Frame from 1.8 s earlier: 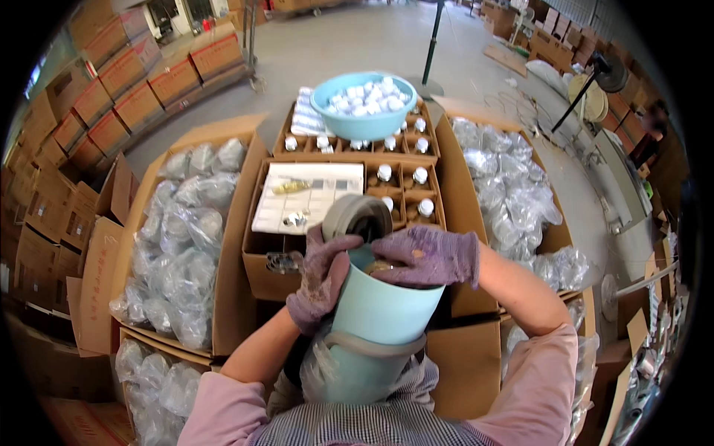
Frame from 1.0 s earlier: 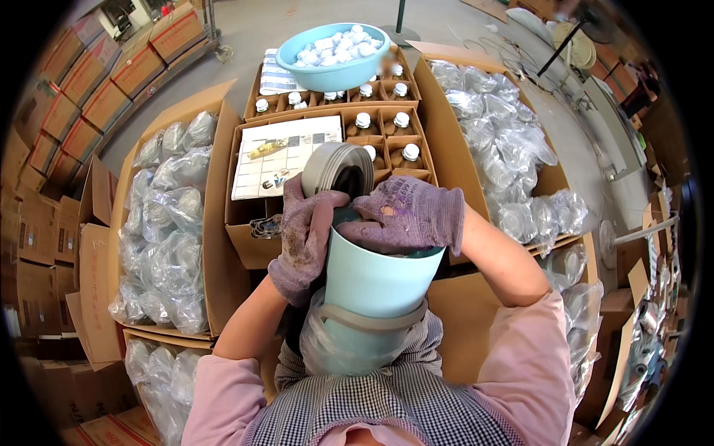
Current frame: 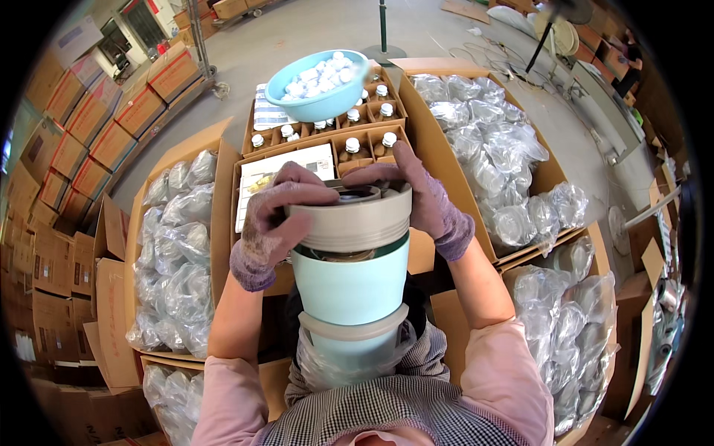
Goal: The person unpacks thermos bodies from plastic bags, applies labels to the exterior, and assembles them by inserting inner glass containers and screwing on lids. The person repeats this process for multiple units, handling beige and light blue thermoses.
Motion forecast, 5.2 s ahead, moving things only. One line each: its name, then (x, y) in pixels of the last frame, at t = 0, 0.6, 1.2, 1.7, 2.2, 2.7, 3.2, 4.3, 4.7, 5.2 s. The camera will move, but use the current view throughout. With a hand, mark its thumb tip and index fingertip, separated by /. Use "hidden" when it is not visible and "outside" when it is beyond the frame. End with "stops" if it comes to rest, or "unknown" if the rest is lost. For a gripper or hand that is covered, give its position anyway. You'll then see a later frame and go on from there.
light blue thermos body: (351, 303) (366, 318) (337, 316) (349, 321) (353, 317) (352, 308) (341, 310) (355, 310) (334, 319) (388, 342)
grey screw lid of the blue thermos: (350, 212) (375, 243) (331, 237) (352, 239) (357, 238) (347, 219) (335, 226) (359, 228) (326, 242) (429, 272)
clear plastic bag of the blue thermos: (351, 362) (358, 369) (339, 368) (348, 369) (351, 369) (348, 367) (340, 369) (351, 371) (341, 372) (345, 387)
left hand: (314, 223)/(328, 194) (364, 267)/(374, 234) (315, 261)/(324, 231) (347, 265)/(347, 237) (349, 259)/(338, 228) (283, 195)/(317, 180) (305, 239)/(321, 218) (303, 229)/(325, 212) (272, 260)/(300, 245) (351, 276)/(384, 256)
right hand: (403, 137)/(347, 176) (383, 182)/(341, 204) (397, 177)/(344, 199) (380, 188)/(333, 203) (372, 230)/(330, 218) (431, 181)/(381, 174) (375, 197)/(339, 204) (426, 193)/(357, 210) (350, 231)/(347, 220) (475, 304)/(418, 235)

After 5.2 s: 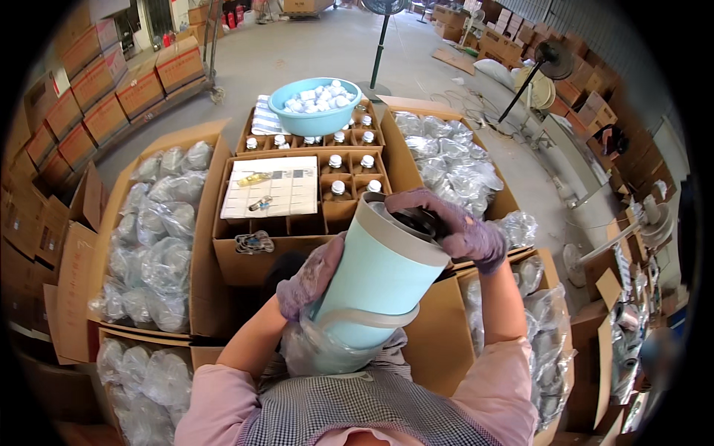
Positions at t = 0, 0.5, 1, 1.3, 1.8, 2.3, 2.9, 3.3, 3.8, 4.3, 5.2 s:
light blue thermos body: (368, 295) (380, 305) (358, 294) (362, 295) (349, 286) (340, 308) (366, 288) (407, 272) (492, 167) (494, 200) (496, 205)
grey screw lid of the blue thermos: (406, 226) (409, 247) (382, 232) (367, 220) (375, 213) (341, 227) (401, 218) (471, 219) (472, 133) (503, 188) hidden
clear plastic bag of the blue thermos: (324, 348) (337, 366) (321, 356) (329, 349) (312, 338) (328, 305) (365, 265) (409, 259) (478, 157) (497, 193) (498, 199)
left hand: (341, 239)/(364, 235) (351, 277)/(353, 258) (314, 279)/(314, 253) (302, 337)/(324, 280) (299, 269)/(297, 256) (271, 177)/(275, 115) (299, 244)/(296, 220) (345, 260)/(338, 252) (501, 173)/(500, 171) (484, 229)/(486, 226) (376, 266)/(381, 257)
right hand: (441, 247)/(398, 203) (407, 276)/(386, 219) (382, 235)/(363, 220) (363, 218)/(356, 209) (373, 195)/(357, 187) (321, 235)/(328, 199) (436, 173)/(427, 168) (521, 209)/(524, 202) (486, 224)/(487, 215) (472, 229)/(473, 224) (466, 238)/(468, 234)

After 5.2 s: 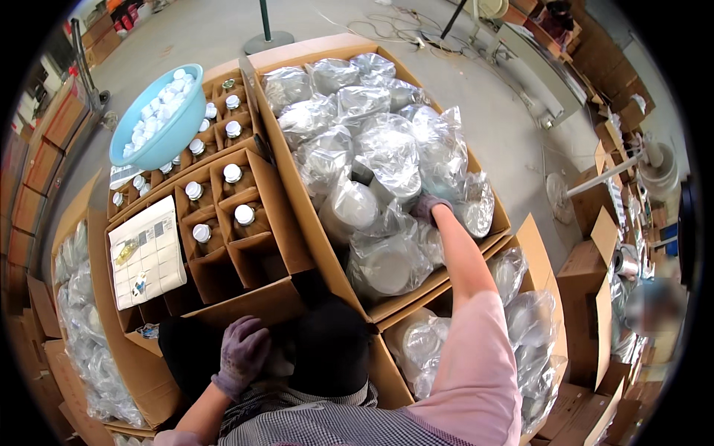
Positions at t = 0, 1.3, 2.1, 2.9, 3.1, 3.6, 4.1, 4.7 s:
beige thermos body: hidden (234, 360) (198, 386) (183, 399) (185, 394) (193, 402) (194, 413) (209, 399)
grey screw lid of the beige thermos: hidden (189, 250) (135, 337) (152, 333) (155, 325) (148, 334) (147, 352) (171, 333)
clear plastic bag of the beige thermos: hidden (233, 355) (248, 397) (195, 433) (195, 428) (211, 441) outside (225, 436)
small yellowish knife: (127, 251) (127, 251) (127, 251) (127, 251) (129, 247) (160, 377) (168, 391) (128, 353)
dark oval brand sticker: hidden (253, 355) (167, 381) (194, 393) (198, 389) (188, 391) (193, 404) (136, 346)
left hand: (265, 340)/(265, 331) (216, 336)/(220, 318) (254, 442)/(258, 434) (140, 255)/(132, 238) (133, 246)/(132, 240) (165, 385)/(152, 378) (173, 397)/(161, 390) (140, 357)/(135, 359)
right hand: (405, 212)/(407, 202) (216, 307)/(203, 271) (144, 353)/(149, 318) (162, 362)/(172, 326) (168, 350)/(174, 322) (158, 342)/(169, 329) (157, 362)/(167, 346) (182, 337)/(186, 323)

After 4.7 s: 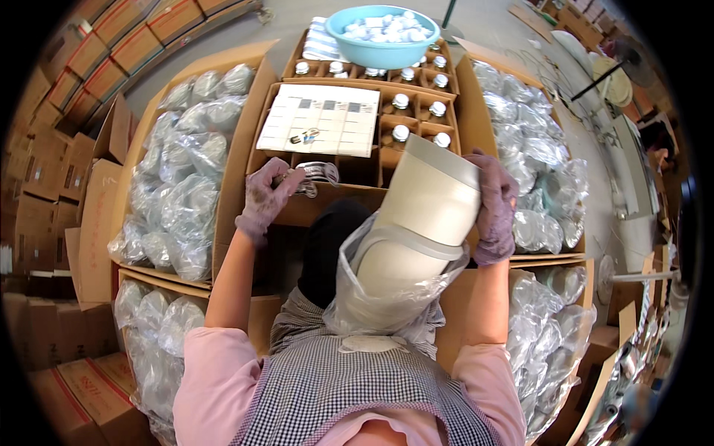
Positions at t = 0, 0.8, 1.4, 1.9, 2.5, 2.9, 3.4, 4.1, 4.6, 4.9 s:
beige thermos body: (413, 240) (425, 260) (400, 232) (402, 226) (402, 237) (409, 243) (411, 260) (412, 244) stops
grey screw lid of the beige thermos: (444, 162) (489, 208) (433, 151) (426, 149) (435, 160) (445, 171) (454, 190) (433, 165) stops
clear plastic bag of the beige thermos: (390, 290) (366, 296) (379, 281) (380, 287) (382, 278) (385, 282) (382, 296) (361, 291) stops
small yellowish knife: (284, 176) (358, 239) (347, 258) (421, 228) (314, 169) (288, 142) (294, 141) (302, 139) stops
dark oval brand sticker: (316, 171) (292, 184) stops
blue and white barcode sticker: hidden hidden (426, 204) (423, 196) (339, 145) (302, 138) (306, 135) (310, 139) stops
left hand: (309, 183)/(292, 185) (375, 257)/(377, 233) (381, 238)/(371, 215) (418, 216)/(420, 205) (340, 155)/(339, 158) (306, 142)/(298, 142) (317, 142)/(295, 143) (293, 112)/(290, 99) (301, 115)/(299, 106) (304, 111)/(303, 103)
right hand: (479, 164)/(464, 162) (534, 191)/(507, 183) (477, 163)/(467, 153) (472, 155)/(465, 159) (474, 164)/(468, 160) (481, 166)/(468, 170) (482, 173)/(463, 160) (320, 106)/(316, 94) (312, 115)/(310, 100) (312, 115)/(311, 104)

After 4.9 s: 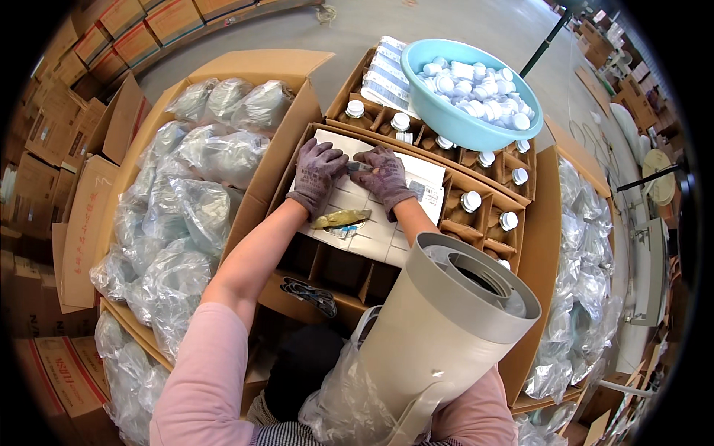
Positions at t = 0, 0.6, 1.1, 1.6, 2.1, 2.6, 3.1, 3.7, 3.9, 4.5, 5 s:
beige thermos body: (424, 355) (424, 355) (424, 355) (408, 339) (393, 336) (389, 358) (393, 367) (397, 381) (396, 388) (400, 405) outside
grey screw lid of the beige thermos: (475, 281) (475, 281) (475, 281) (459, 248) (443, 226) (444, 241) (442, 242) (442, 245) (442, 245) (428, 241) (392, 303)
clear plastic bag of the beige thermos: (355, 401) (355, 401) (355, 401) (367, 394) (368, 387) (370, 403) (370, 411) (372, 420) (369, 430) (382, 425) outside
white printed label: (355, 167) (351, 169) (351, 173) (339, 128) outside outside outside outside outside outside hidden
left hand: (344, 170)/(345, 160) (345, 166)/(343, 163) (338, 169)/(337, 166) (315, 139)/(317, 136) (437, 406)/(433, 397) (438, 411)/(440, 404) (438, 410)/(438, 402) (410, 371)/(406, 328) (455, 412)/(488, 362) (435, 369)/(452, 331) (377, 364)/(398, 350)
right hand: (353, 178)/(355, 159) (350, 175)/(355, 161) (379, 144)/(380, 131) (518, 342)/(507, 294) (499, 327)/(489, 286) (485, 419)/(496, 369) (464, 442)/(481, 370) (468, 437)/(483, 376) (460, 439)/(477, 377) (442, 411)/(490, 358) outside

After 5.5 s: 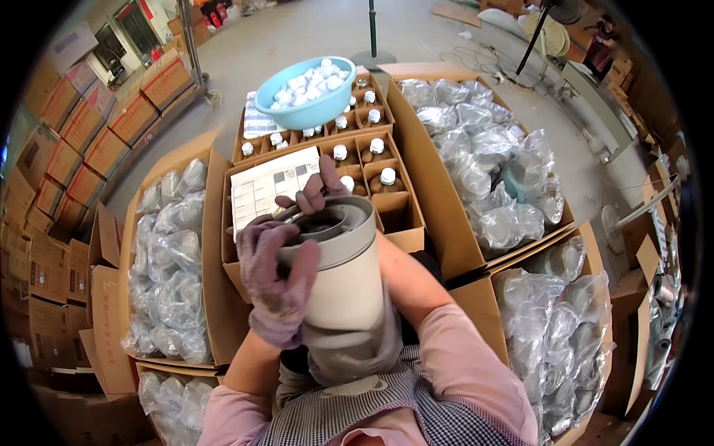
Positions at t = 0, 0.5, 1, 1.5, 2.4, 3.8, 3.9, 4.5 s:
beige thermos body: (344, 292) (346, 259) (326, 243) (326, 243) (326, 243) (326, 243) (326, 243) (301, 242)
grey screw lid of the beige thermos: (324, 229) (352, 208) (339, 155) (323, 146) (342, 151) (291, 198) (312, 193) (278, 193)
clear plastic bag of the beige thermos: (351, 348) (348, 334) (331, 327) (331, 327) (331, 327) (331, 327) (331, 327) (335, 317)
silvery glass liner of the beige thermos: (347, 185) (347, 185) hidden hidden hidden (333, 156) (318, 127) (316, 164)
left hand: (312, 245)/(295, 231) (283, 193)/(294, 160) (300, 180)/(307, 156) (326, 183)/(322, 158) (313, 169)/(320, 158) (275, 161)/(302, 188) (285, 150)/(316, 176) (272, 180)/(307, 171)
right hand: (329, 180)/(318, 154) (370, 214)/(358, 186) (373, 134)/(364, 123) (334, 168)/(332, 126) (340, 155)/(345, 134) (319, 136)/(326, 119) (307, 126)/(311, 103) (333, 146)/(317, 112)

